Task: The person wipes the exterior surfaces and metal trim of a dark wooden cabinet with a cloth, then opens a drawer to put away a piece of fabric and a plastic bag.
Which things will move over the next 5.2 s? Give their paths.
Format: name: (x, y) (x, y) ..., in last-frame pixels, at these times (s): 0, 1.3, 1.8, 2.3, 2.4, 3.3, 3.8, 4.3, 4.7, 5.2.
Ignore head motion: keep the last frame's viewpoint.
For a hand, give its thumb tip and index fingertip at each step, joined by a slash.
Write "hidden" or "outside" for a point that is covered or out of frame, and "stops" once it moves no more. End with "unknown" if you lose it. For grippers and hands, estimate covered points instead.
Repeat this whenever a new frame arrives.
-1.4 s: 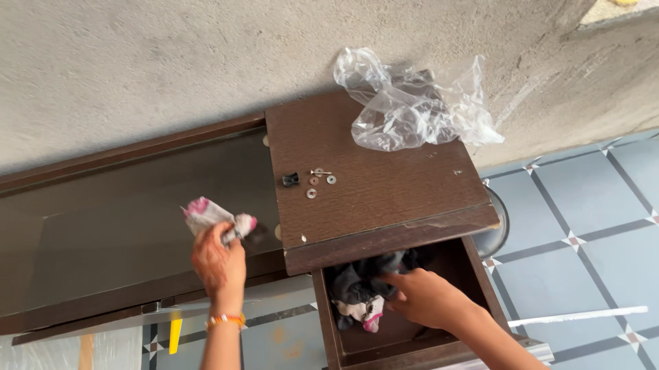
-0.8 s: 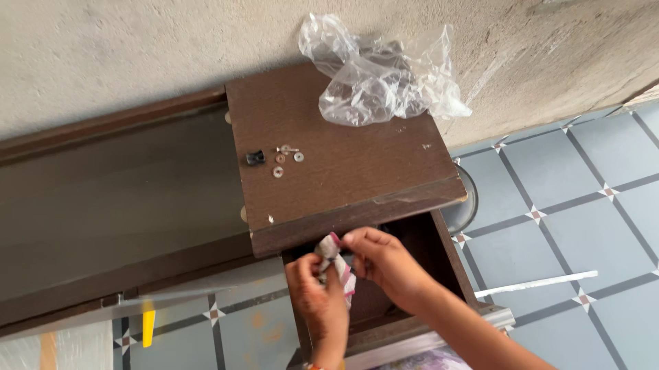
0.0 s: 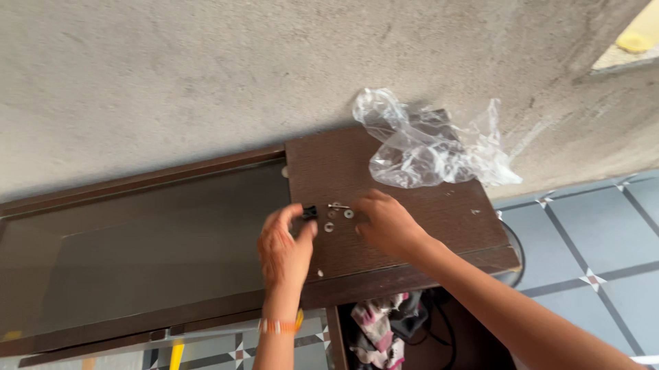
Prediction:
white and pink sock: (375, 317) (375, 317) (375, 317) (375, 317) (375, 317) (394, 274) (379, 249) outside (473, 360) (430, 291)
wooden drawer with metal trim: (422, 334) (422, 334) (422, 334) (422, 334) (422, 334) (422, 334) (422, 334) (433, 339) (445, 327) (435, 302)
small black fitting with screws and washers: (322, 214) (286, 280) (408, 328) hidden hidden hidden hidden hidden hidden hidden
left hand: (314, 223)/(302, 212) (271, 271)/(276, 269) (395, 309)/(406, 310) (441, 324)/(435, 312) (425, 323)/(418, 301) (380, 297)/(375, 292) (353, 244)/(355, 225) outside outside/(415, 321) (416, 299)/(397, 227)
right hand: (356, 232)/(352, 211) (322, 224)/(314, 213) (350, 257)/(349, 254) (455, 345)/(451, 336) (453, 332)/(446, 322) (447, 230)/(447, 225) (370, 256)/(360, 240) outside outside/(470, 349) (434, 294)/(439, 266)

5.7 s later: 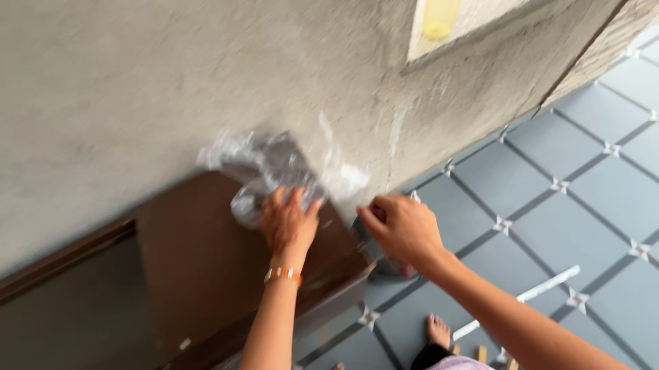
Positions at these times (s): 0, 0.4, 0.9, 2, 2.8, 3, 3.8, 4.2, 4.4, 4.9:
white and pink sock: (399, 263) (430, 255) (421, 273) hidden (468, 236) (489, 235) (459, 179) (471, 149) (465, 144) (442, 177)
clear plastic bag: (280, 175) (370, 202) (407, 191) (458, 247) (455, 264) (484, 254) (486, 175) (494, 129) (499, 115) (484, 158)
light grey sock: hidden hidden hidden (394, 196) (434, 229) (458, 235) (444, 158) (452, 122) (451, 112) (434, 147)
light grey sock: hidden hidden hidden (402, 240) (423, 256) (460, 247) (424, 202) (443, 176) (444, 170) (426, 191)
left hand: (322, 202)/(304, 190) (372, 223)/(359, 205) (391, 198)/(397, 205) (443, 244)/(451, 250) (436, 262)/(437, 269) (475, 251)/(473, 252) (458, 175)/(424, 187) (477, 149)/(447, 169) (475, 139)/(449, 155) (443, 201)/(446, 210)
right hand: (362, 210)/(376, 219) (406, 235)/(406, 203) (398, 225)/(401, 229) (450, 224)/(449, 226) (446, 239)/(441, 236) (462, 240)/(462, 244) (441, 173)/(431, 180) (453, 150)/(446, 154) (459, 143)/(454, 149) (430, 166)/(426, 170)

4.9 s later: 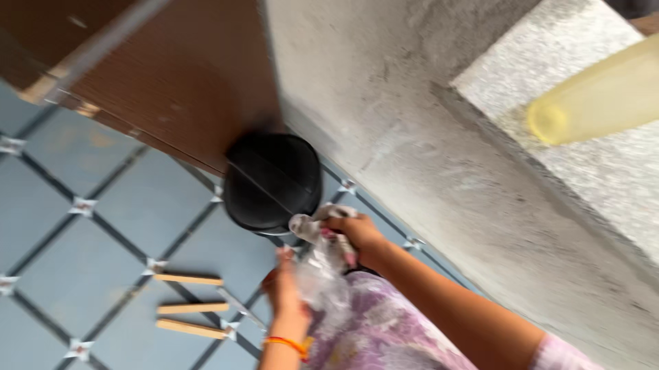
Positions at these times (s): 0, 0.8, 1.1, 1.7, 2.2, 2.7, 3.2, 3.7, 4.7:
white and pink sock: (340, 245) (351, 267) (346, 262) (252, 220) (218, 187) (162, 179) (94, 149) outside (46, 68)
clear plastic bag: (321, 283) (248, 208) (248, 208) hidden hidden hidden hidden hidden hidden
wooden drawer with metal trim: hidden hidden hidden (88, 84) (88, 84) (58, 53) (53, 51) (36, 83) (42, 43)
light grey sock: (335, 215) (344, 242) (333, 235) (209, 191) (161, 143) (95, 114) (33, 81) outside hidden
light grey sock: (306, 227) (327, 255) (320, 250) (225, 205) (196, 174) (148, 152) (114, 114) (45, 101) hidden
left hand: (291, 249)/(290, 256) (241, 245)/(268, 239) (239, 246)/(254, 241) (178, 211)/(218, 197) (147, 158)/(171, 158) (58, 57)/(83, 51) (57, 46)/(77, 54) (24, 112)/(28, 115) outside/(50, 48)
right hand: (331, 223)/(329, 220) (347, 245)/(347, 246) (339, 239)/(336, 241) (233, 190)/(225, 197) (195, 154)/(194, 169) (157, 139)/(150, 151) (112, 117)/(99, 129) outside/(26, 92) (66, 14)/(84, 51)

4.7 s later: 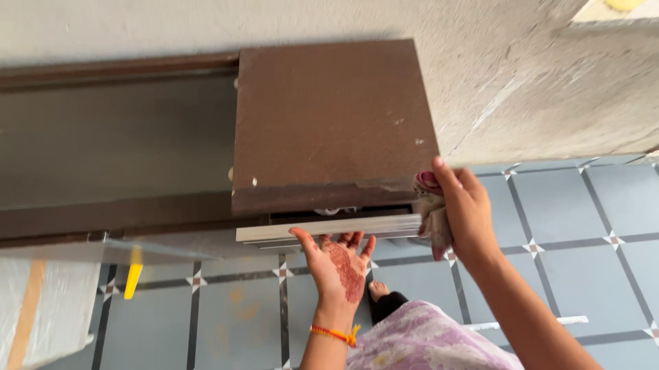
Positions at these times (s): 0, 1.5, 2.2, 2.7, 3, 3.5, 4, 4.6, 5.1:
white and pink sock: (432, 211) (393, 29) (420, 161) (298, 150) (316, 164) (322, 136) (455, 177) (373, 87) (340, 91)
wooden drawer with metal trim: (332, 223) (353, 201) (353, 201) (353, 201) hidden hidden hidden hidden hidden
left hand: (296, 230)/(337, 222) (379, 214)/(404, 203) (265, 160)/(270, 166) (203, 173)/(217, 177) (205, 164)/(228, 178) (196, 137)/(218, 154) (211, 136)/(199, 111) (222, 138)/(206, 112) (227, 139)/(215, 116)
right hand: (441, 160)/(429, 183) (402, 32)/(390, 27) (446, 161)/(429, 166) (315, 169)/(302, 151) (310, 182)/(310, 170) (332, 172)/(337, 155) (439, 180)/(450, 174) (357, 110)/(369, 106) (335, 120)/(333, 108)

